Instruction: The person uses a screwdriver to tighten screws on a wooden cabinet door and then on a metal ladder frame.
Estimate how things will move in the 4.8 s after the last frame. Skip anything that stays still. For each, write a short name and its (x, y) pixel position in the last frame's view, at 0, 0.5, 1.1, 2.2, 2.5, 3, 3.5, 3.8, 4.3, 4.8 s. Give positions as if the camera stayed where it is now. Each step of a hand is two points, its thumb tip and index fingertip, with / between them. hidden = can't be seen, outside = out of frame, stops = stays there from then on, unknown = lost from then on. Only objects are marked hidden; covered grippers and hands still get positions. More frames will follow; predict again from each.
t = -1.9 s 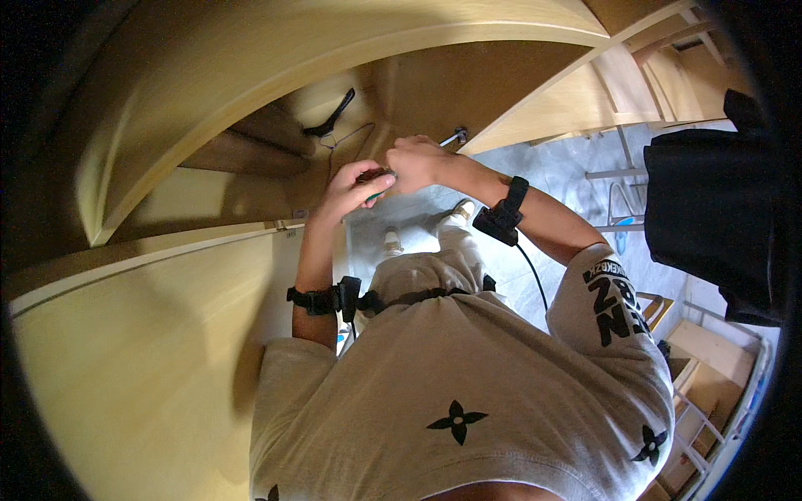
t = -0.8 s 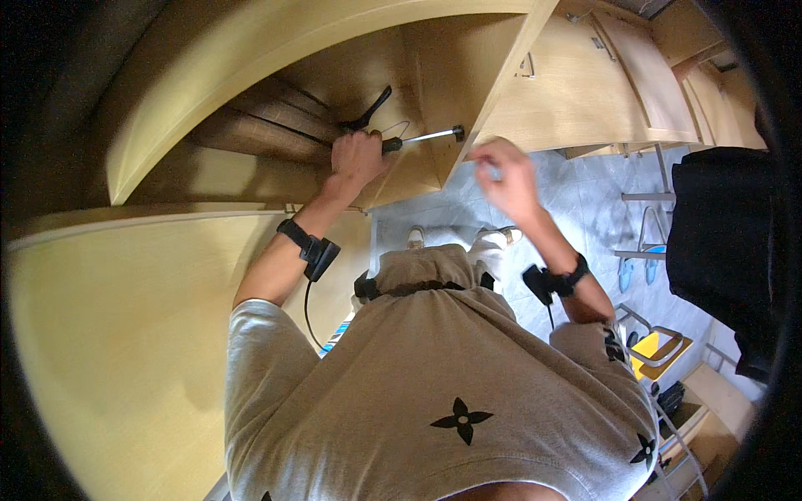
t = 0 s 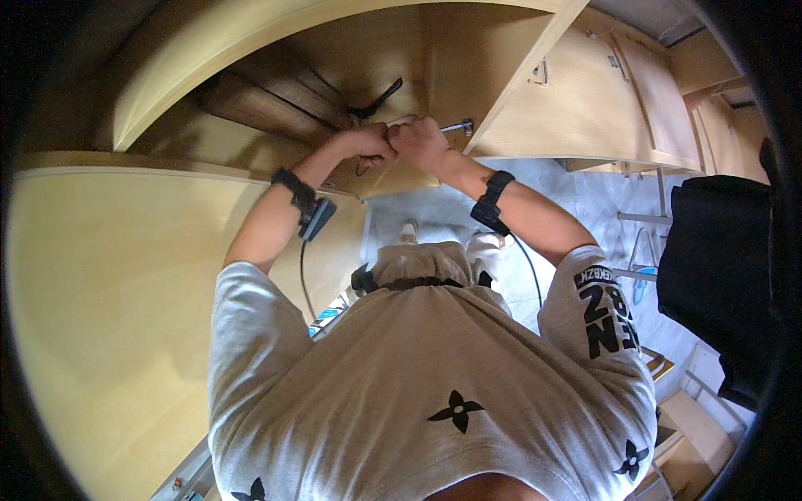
green-handled screwdriver: (399, 138) (391, 136) (395, 113) (408, 141) (410, 147) (398, 112) (409, 130) (415, 139) (451, 146) (457, 134)
left hand: (394, 160)/(387, 162) (392, 144)/(383, 131) (388, 125)/(381, 105) (394, 166)/(375, 155) (401, 171)/(382, 165) (385, 123)/(376, 115) (397, 144)/(375, 139) (406, 151)/(380, 147) (441, 170)/(418, 159) (458, 153)/(440, 150)
right hand: (402, 147)/(405, 143) (399, 141)/(403, 134) (400, 131)/(404, 132) (537, 138)/(547, 98) (485, 101)/(491, 56) (476, 89)/(479, 52) (490, 95)/(502, 41) (498, 95)/(515, 39) (530, 87)/(539, 62) (559, 78)/(588, 75)

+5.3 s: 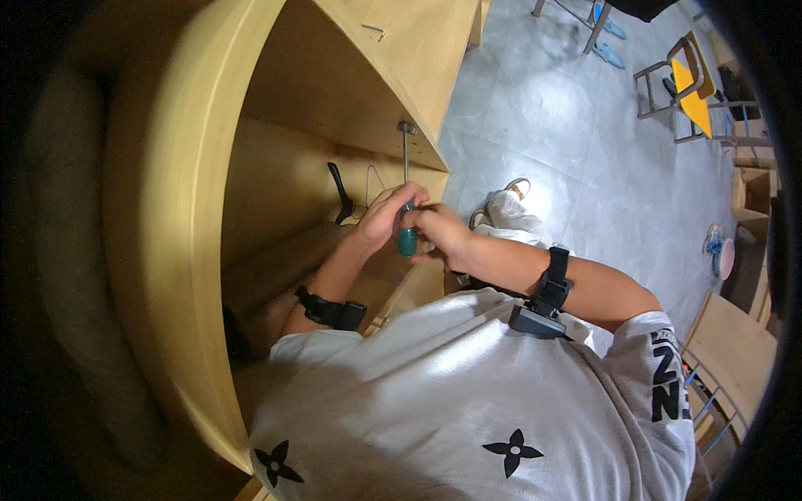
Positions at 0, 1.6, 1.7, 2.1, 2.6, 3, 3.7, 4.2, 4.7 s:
green-handled screwdriver: (407, 200) (389, 250) (389, 249) (384, 238) (386, 233) (386, 230) (388, 241) (390, 243) (396, 234)
left hand: (411, 182)/(422, 201) (400, 256)/(389, 261) (399, 254)/(388, 259) (394, 246)/(388, 247) (394, 241)/(385, 251) (397, 239)/(387, 246) (398, 249)/(388, 264) (397, 252)/(393, 261) (385, 236)/(404, 246)
right hand: (405, 220)/(409, 213) (357, 175)/(318, 137) (352, 185)/(313, 150) (328, 170)/(331, 165) (332, 161)/(328, 152) (334, 161)/(330, 151) (328, 166)/(326, 159) (340, 151)/(334, 143) (344, 141)/(314, 127)

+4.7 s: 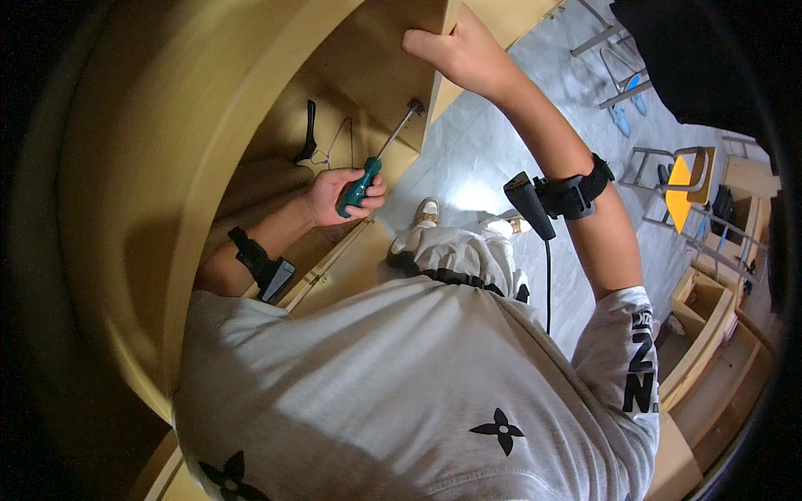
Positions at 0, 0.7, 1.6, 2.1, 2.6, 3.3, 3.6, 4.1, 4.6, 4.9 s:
green-handled screwdriver: (375, 163) (379, 168) (375, 171) (380, 172) (379, 172) (381, 170) (373, 168) (377, 178) (382, 182) (378, 176)
left hand: (363, 161)/(378, 177) (371, 159)/(369, 192) (366, 166)/(376, 197) (369, 175)/(378, 194) (373, 166)/(372, 197) (374, 166)/(381, 202) (372, 168)/(366, 192) (376, 182)/(374, 202) (368, 184)/(397, 187) (376, 181)/(380, 198)
right hand: (407, 37)/(385, 12) (398, 34)/(386, 2) (393, 52)/(388, 14) (397, 40)/(394, 4) (396, 47)/(393, 15) (399, 48)/(395, 14) (405, 51)/(399, 16) (392, 58)/(384, 21) stops

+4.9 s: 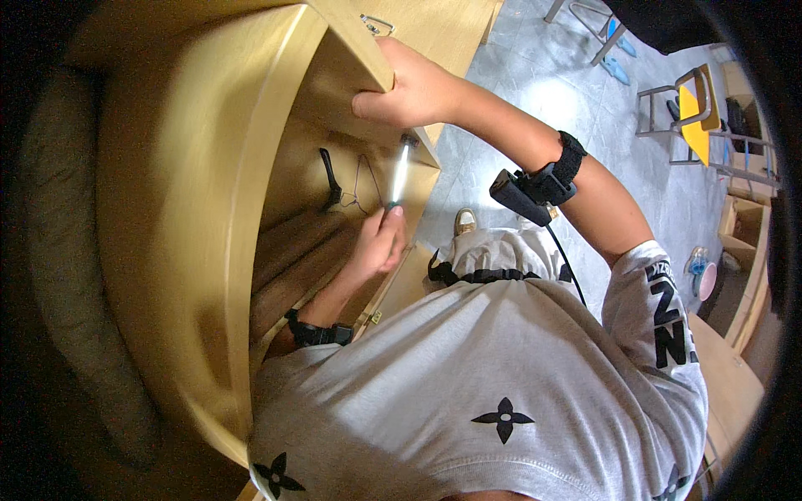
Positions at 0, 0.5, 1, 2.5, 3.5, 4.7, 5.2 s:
green-handled screwdriver: (393, 203) (397, 203) (381, 197) (395, 191) (425, 187) (414, 180) (419, 181)
left hand: (393, 208)/(402, 222) (387, 211)/(415, 211) (389, 205)/(386, 220) (402, 191)/(404, 213) (435, 192)/(443, 193) (424, 186)/(421, 182) (430, 191)/(416, 187)
right hand: (353, 105)/(333, 75) (350, 103)/(328, 77) (361, 93)/(339, 63) (369, 73)/(351, 45) (422, 145)/(423, 150) (438, 118)/(441, 119) (475, 109)/(475, 110)

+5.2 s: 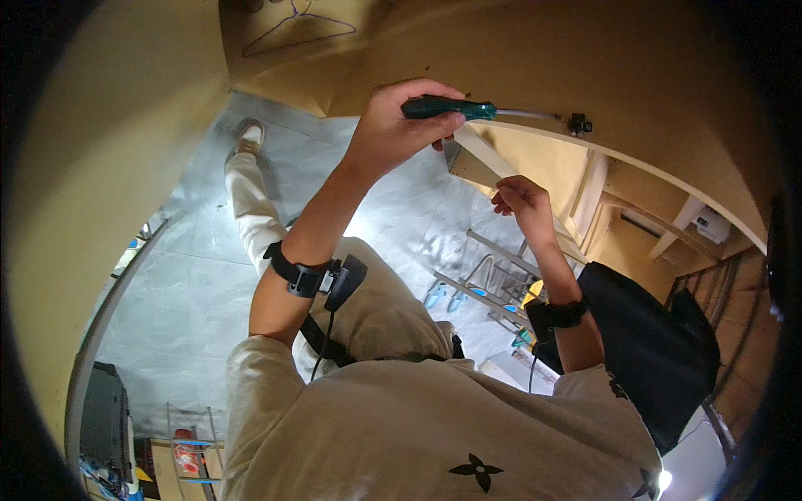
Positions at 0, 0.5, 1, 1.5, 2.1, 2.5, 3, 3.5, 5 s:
green-handled screwdriver: (482, 111) (491, 100) (492, 100) (496, 99) (489, 100) (466, 96) (491, 57) (488, 57) (485, 69)
left hand: (459, 124)/(461, 101) (464, 101)/(458, 84) (467, 102)/(458, 88) (464, 99)/(458, 85) (485, 105)/(442, 127) (459, 111)/(425, 107) (488, 58)/(459, 62) (475, 49)/(467, 42) (474, 90)/(448, 58)
right hand: (504, 188)/(498, 186) (501, 180)/(494, 177) (501, 181)/(495, 179) (494, 176)/(487, 173) (519, 197)/(512, 185) (489, 114)/(470, 103) (526, 59)/(492, 70) (513, 68)/(498, 71) (759, 187)/(757, 188)

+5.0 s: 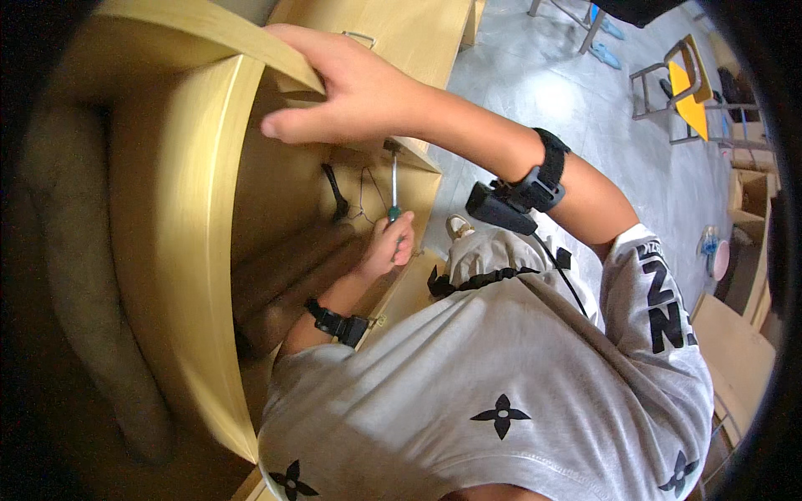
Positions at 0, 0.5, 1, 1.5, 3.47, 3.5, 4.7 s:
green-handled screwdriver: (395, 210) (362, 202) (386, 206) (393, 205) (367, 192) (366, 197) (444, 240)
left hand: (408, 214)/(400, 237) (374, 204)/(365, 217) (385, 206)/(387, 228) (406, 211)/(399, 227) (380, 202)/(369, 198) (376, 201)/(365, 197) (451, 236)/(454, 236)
right hand: (280, 124)/(250, 58) (273, 80)/(244, 53) (281, 66)/(245, 38) (289, 53)/(258, 29) (275, 72)/(243, 47) (268, 81)/(235, 56) (89, 95)/(85, 98)

